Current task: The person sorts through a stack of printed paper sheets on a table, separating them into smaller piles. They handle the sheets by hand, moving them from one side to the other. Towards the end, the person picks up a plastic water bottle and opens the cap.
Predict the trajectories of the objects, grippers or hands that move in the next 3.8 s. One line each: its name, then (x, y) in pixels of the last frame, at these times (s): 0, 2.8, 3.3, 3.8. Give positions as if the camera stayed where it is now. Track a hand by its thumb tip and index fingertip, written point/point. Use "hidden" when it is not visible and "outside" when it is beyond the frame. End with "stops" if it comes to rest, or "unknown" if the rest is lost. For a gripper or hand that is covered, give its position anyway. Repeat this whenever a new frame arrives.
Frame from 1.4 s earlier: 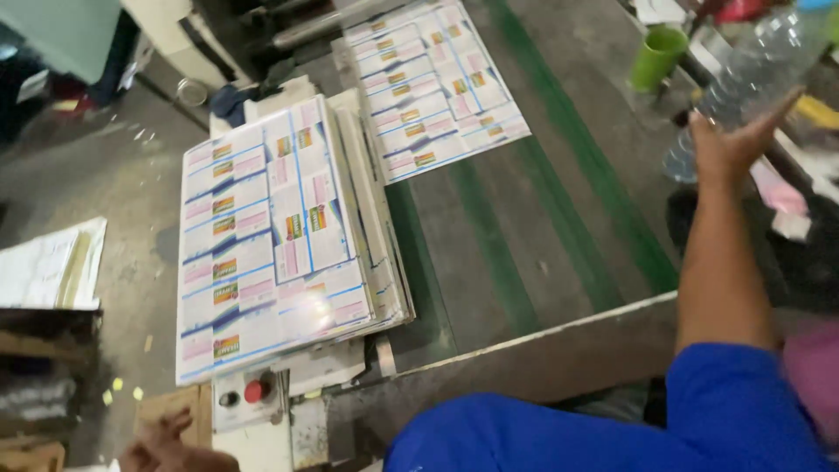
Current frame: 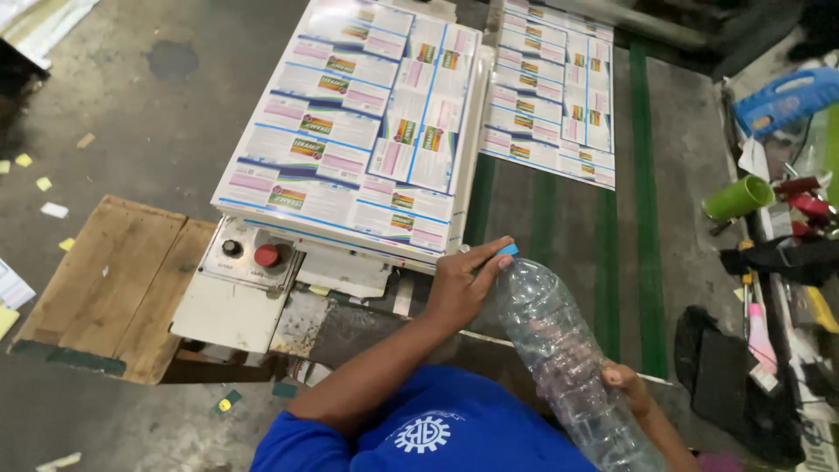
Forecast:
clear plastic water bottle with blue cap: (566, 361) (515, 310) (511, 300) hidden
left hand: (508, 260)/(507, 243) (477, 238)/(473, 217) (477, 232)/(463, 215) (450, 234)/(439, 216)

